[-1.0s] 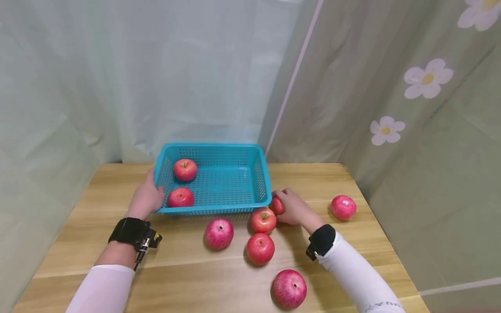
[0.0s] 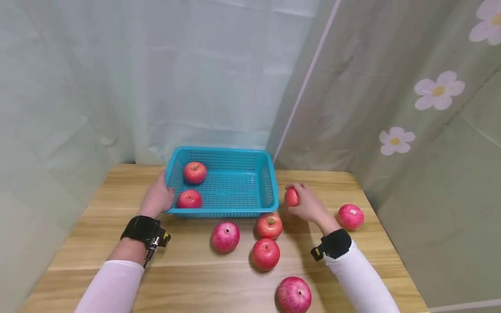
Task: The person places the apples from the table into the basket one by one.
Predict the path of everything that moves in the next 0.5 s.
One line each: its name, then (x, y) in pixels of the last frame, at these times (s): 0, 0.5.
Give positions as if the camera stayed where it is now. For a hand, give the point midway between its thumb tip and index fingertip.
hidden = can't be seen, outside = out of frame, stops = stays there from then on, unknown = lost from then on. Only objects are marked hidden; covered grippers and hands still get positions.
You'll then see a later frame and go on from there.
red apple: (292, 197) (271, 178)
right hand: (278, 199) (256, 179)

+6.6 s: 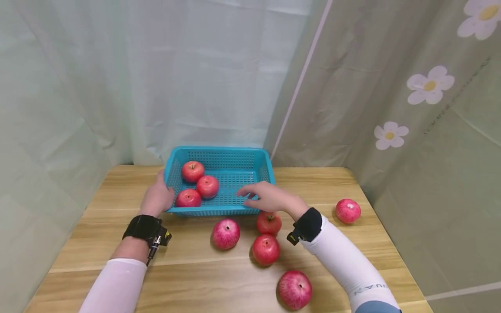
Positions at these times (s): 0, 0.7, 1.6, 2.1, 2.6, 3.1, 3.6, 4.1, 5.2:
right hand: (232, 201) (264, 198) (329, 194) (334, 204) (333, 204) (333, 206) stops

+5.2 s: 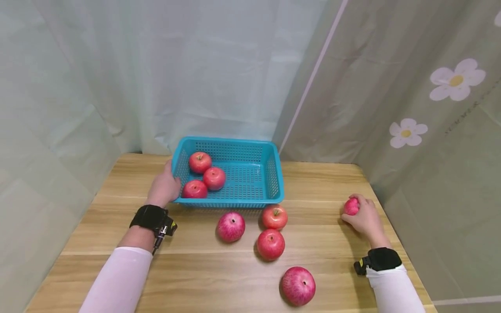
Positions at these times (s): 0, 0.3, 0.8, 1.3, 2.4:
small pink-red apple: (352, 207) (354, 205) (354, 204) (343, 196) (278, 156)
right hand: (340, 207) (342, 205) (340, 204) (330, 196) (263, 158)

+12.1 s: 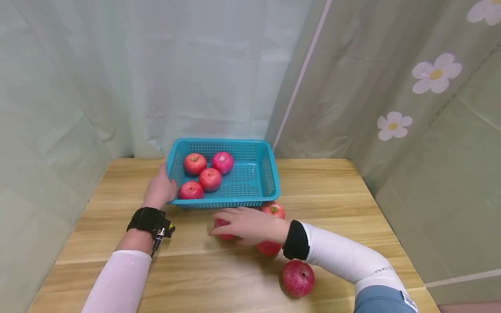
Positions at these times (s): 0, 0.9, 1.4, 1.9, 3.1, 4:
streaked pink-red apple: (225, 229) (226, 235) (226, 237) (226, 240) (219, 212) (227, 180)
right hand: (213, 240) (213, 244) (214, 246) (214, 248) (202, 219) (212, 180)

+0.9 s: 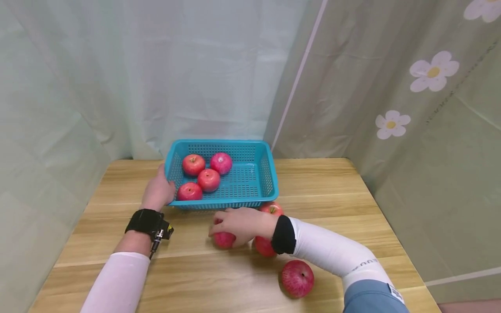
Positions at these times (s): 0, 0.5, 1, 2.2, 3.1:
streaked pink-red apple: (225, 236) (224, 238) (224, 241) (217, 213) (225, 180)
right hand: (212, 245) (213, 247) (213, 249) (200, 220) (211, 181)

